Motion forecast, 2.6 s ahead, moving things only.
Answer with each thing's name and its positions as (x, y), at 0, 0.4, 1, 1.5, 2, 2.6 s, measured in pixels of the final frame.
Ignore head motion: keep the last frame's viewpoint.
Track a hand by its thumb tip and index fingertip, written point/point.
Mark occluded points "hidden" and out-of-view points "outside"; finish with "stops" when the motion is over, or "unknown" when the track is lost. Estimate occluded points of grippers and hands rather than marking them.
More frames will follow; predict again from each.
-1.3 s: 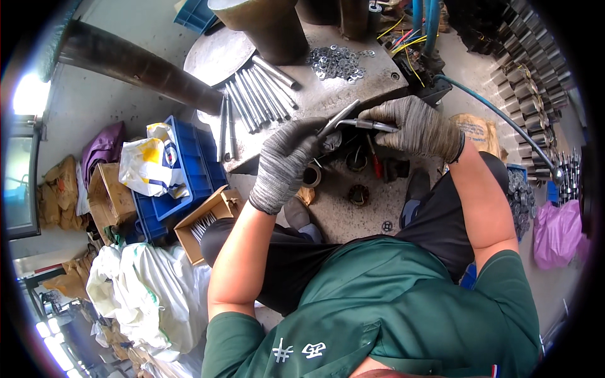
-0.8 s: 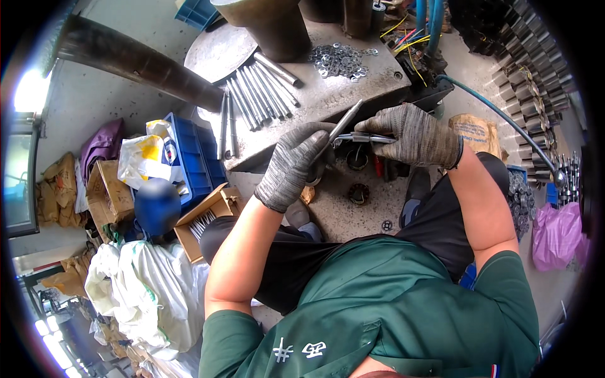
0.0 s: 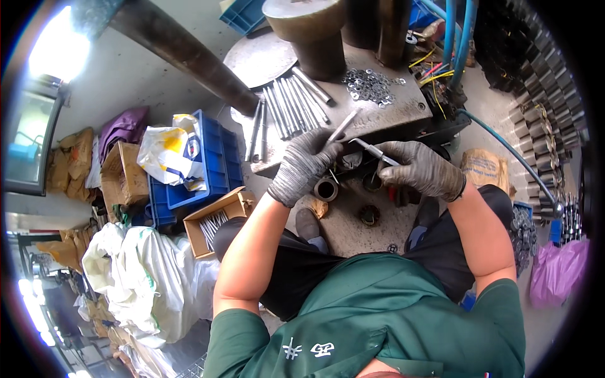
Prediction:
steel rod: (341, 129) (253, 112) (253, 120) (252, 126) stops
steel rod: (273, 112) (273, 112) (273, 112) (273, 112) (268, 115) (361, 128)
metal caliper: (376, 153) (381, 139) (382, 147) (389, 137) (383, 132) (392, 130)
left hand: (339, 144)/(339, 135) (249, 124)/(248, 114) (275, 127)/(269, 114) (300, 154)/(288, 145) (271, 135)/(259, 110) (365, 150)/(363, 143)
right hand: (385, 175)/(371, 157) (386, 163)/(375, 145) (398, 156)/(390, 142) (401, 144)/(397, 130) (390, 132)/(389, 124) (375, 148)/(377, 139)

